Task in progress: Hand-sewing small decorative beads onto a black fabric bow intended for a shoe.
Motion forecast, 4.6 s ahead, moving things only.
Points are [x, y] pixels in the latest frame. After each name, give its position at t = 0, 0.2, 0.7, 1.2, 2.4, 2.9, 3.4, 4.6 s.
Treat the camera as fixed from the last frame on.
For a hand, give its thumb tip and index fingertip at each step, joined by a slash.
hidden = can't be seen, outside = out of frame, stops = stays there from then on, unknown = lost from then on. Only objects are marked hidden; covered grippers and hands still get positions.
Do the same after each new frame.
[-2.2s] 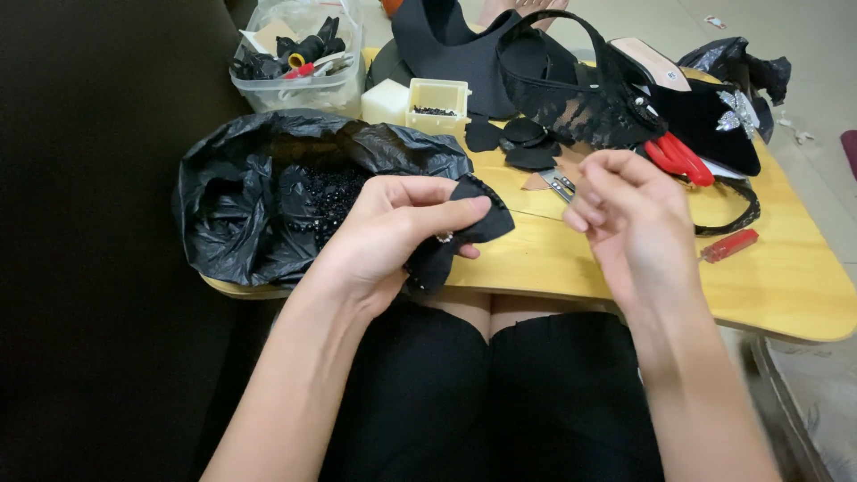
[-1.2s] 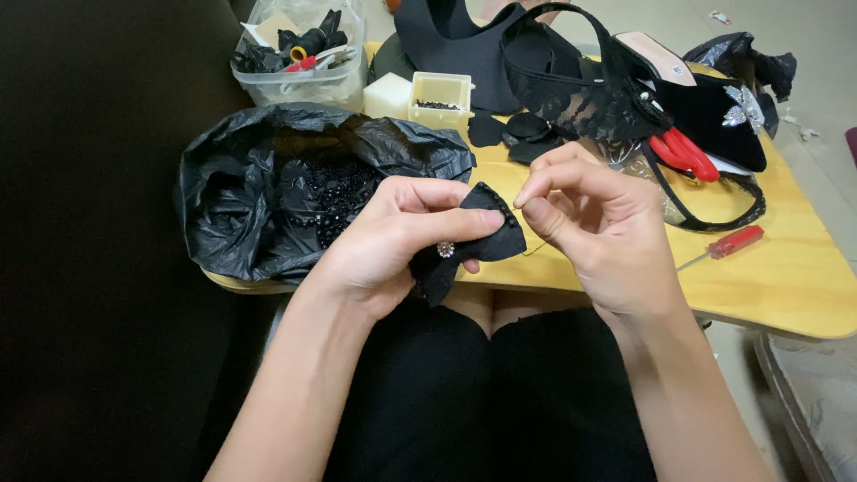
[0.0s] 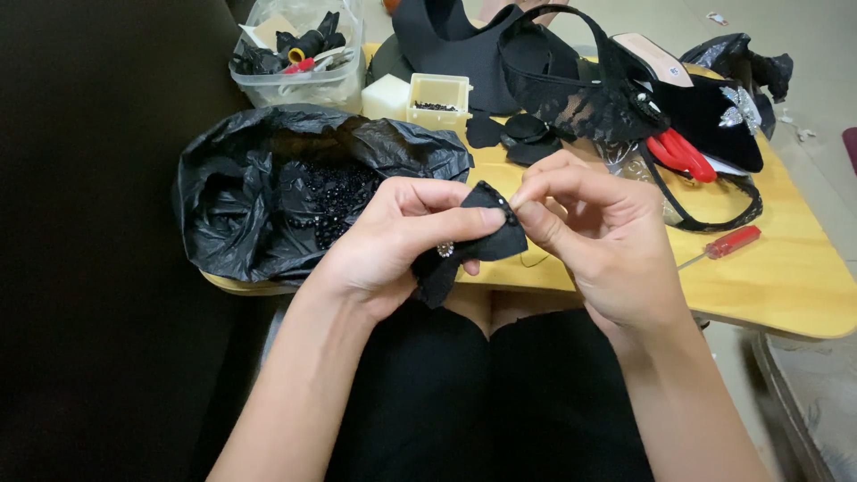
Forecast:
black fabric bow with rhinestone: [457, 245] [452, 242] [451, 246] [450, 229] [439, 266] stops
sewing needle with thread: [508, 209] [503, 204] [488, 216] hidden [505, 230] [508, 235] stops
left hand: [490, 222]/[498, 225] [482, 215]/[493, 219] [482, 224]/[485, 230] [449, 228]/[444, 237] [475, 245]/[487, 250] [474, 245]/[488, 251] [475, 250]/[483, 259] [469, 245]/[476, 260]
right hand: [512, 215]/[515, 208] [512, 211]/[509, 183] [499, 219]/[492, 208] [609, 131]/[611, 150] [516, 219]/[517, 221] [515, 223]/[520, 225] [516, 223]/[518, 227] [516, 223]/[511, 225]

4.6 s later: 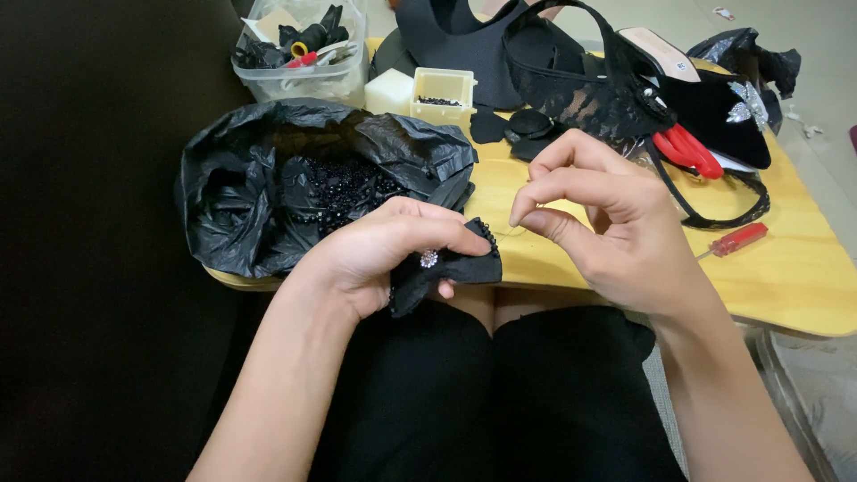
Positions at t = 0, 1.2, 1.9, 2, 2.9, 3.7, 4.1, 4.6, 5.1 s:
black fabric bow with rhinestone: [438, 265] [435, 268] [428, 268] [427, 268] [420, 262] [382, 204] [365, 200] [408, 220] [452, 240]
sewing needle with thread: [506, 232] [502, 238] [488, 254] [487, 254] [471, 263] [503, 227] [504, 229] [431, 173] [469, 190]
left hand: [472, 241]/[479, 256] [469, 246]/[475, 263] [464, 258]/[465, 266] [464, 259]/[462, 267] [457, 249]/[454, 257] [387, 164]/[399, 168] [367, 155]/[378, 155] [409, 200]/[420, 179] [408, 173]/[437, 194]
right hand: [520, 219]/[515, 221] [516, 226]/[512, 228] [500, 245]/[494, 243] [499, 249]/[493, 244] [485, 249]/[483, 248] [516, 231]/[523, 245] [523, 249]/[532, 260] [445, 189]/[433, 170] [483, 198]/[477, 208]

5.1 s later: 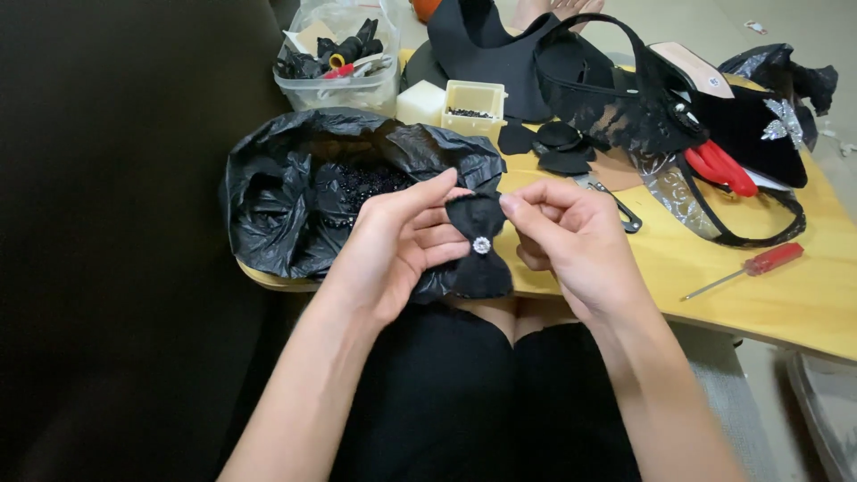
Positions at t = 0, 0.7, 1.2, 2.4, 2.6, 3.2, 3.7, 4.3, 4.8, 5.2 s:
black fabric bow with rhinestone: [481, 245] [430, 241] [430, 260] [493, 245] [493, 246] [488, 247] [487, 247] [490, 244] [491, 247] [491, 251]
sewing needle with thread: [498, 197] [551, 193] [595, 170] [564, 189] [563, 189] [578, 186] stops
left hand: [440, 178]/[467, 200] [439, 188]/[438, 206] [449, 213]/[448, 229] [502, 208]/[500, 209] [503, 207]/[500, 210] [509, 210]/[503, 208] [508, 210]/[504, 206] [496, 172]/[497, 196] stops
right hand: [512, 204]/[505, 214] [564, 196]/[557, 196] [619, 142]/[603, 163] [567, 185]/[561, 193] [571, 183]/[562, 193] [587, 177]/[577, 190] stops

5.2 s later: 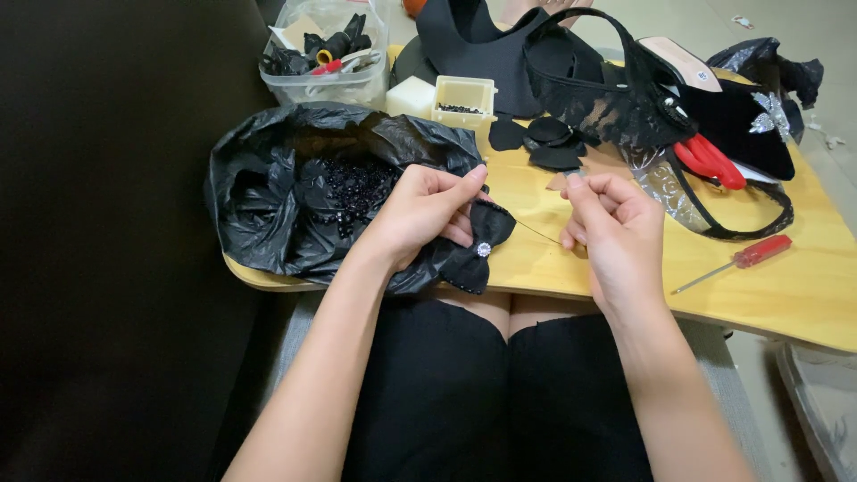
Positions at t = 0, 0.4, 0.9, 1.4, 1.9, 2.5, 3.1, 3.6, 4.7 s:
black fabric bow with rhinestone: [481, 249] [482, 251] [482, 252] [478, 260] [477, 258] [479, 263] [479, 272] [540, 193] [540, 193]
sewing needle with thread: [562, 185] [563, 183] [563, 183] [562, 183] [563, 184] [564, 185] [635, 190] [617, 139] [422, 189]
left hand: [481, 173]/[485, 197] [495, 171]/[490, 212] [466, 151]/[485, 206] [520, 230]/[504, 224] [506, 231]/[504, 227] [524, 220]/[509, 218] [498, 182]/[506, 213] [330, 160]/[337, 154] [410, 267]/[389, 188]
right hand: [572, 177]/[562, 190] [572, 177]/[562, 190] [573, 174]/[563, 188] [571, 175]/[562, 189] [572, 175]/[561, 189] [573, 177]/[563, 190] [634, 166]/[618, 177] [620, 134]/[614, 139] [437, 185]/[431, 199]

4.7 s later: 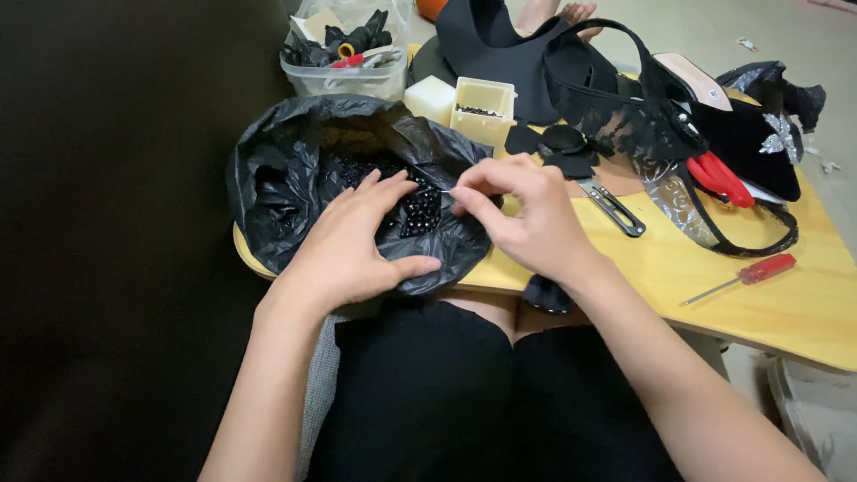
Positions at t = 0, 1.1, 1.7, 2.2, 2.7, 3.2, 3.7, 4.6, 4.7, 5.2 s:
sewing needle with thread: [446, 191] [425, 178] [440, 183] [442, 183] [446, 180] [453, 176] stops
small black bead: hidden hidden hidden hidden hidden [428, 155] [444, 163] hidden hidden hidden
left hand: [427, 267]/[410, 188] [337, 204]/[348, 184] [374, 194]/[373, 197] [372, 193]/[369, 205] [384, 159]/[368, 138] [421, 152]/[410, 149] [434, 158]/[426, 155] [382, 157]/[371, 139] [346, 176]/[345, 157] [348, 191]/[354, 183]
right hand: [460, 188]/[455, 201] [432, 176]/[431, 185] [458, 182]/[448, 194] [459, 182]/[447, 191] [462, 184]/[457, 193] [470, 178]/[467, 189] [466, 179]/[462, 187] [472, 173]/[463, 171] [472, 172]/[461, 184] [468, 175]/[459, 180]

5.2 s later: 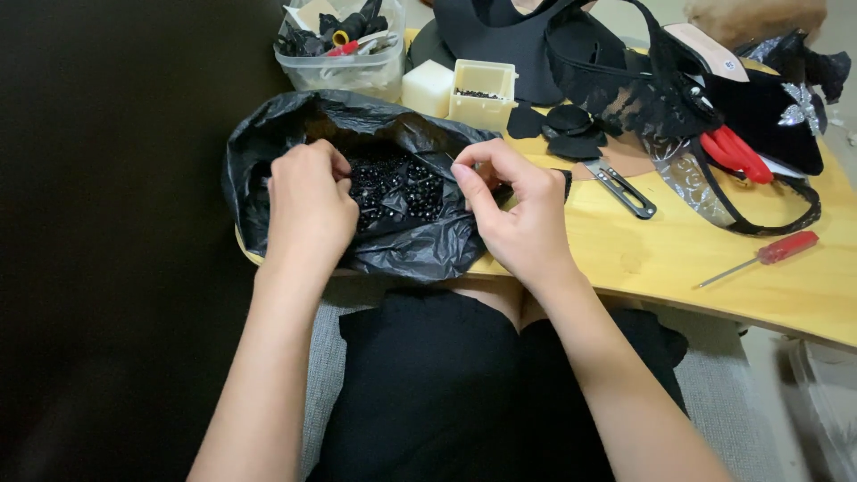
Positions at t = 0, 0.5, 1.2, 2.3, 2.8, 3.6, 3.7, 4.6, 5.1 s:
sewing needle with thread: [447, 162] [444, 162] [441, 163] [458, 155] [458, 154] [472, 162] [467, 156] stops
left hand: [341, 186]/[346, 178] [337, 193]/[345, 177] [343, 182]/[347, 187] [450, 146]/[440, 137] [451, 149]/[437, 137] [475, 176]/[456, 149] [474, 184]/[456, 146] [313, 192]/[320, 180] [297, 203]/[306, 186]
right hand: [460, 164]/[450, 169] [458, 165]/[445, 172] [456, 167]/[444, 170] [464, 169]/[454, 163] [464, 170]/[454, 164] [472, 161]/[479, 130] [473, 164]/[466, 158] [476, 161]/[464, 162] [472, 163]/[462, 167]

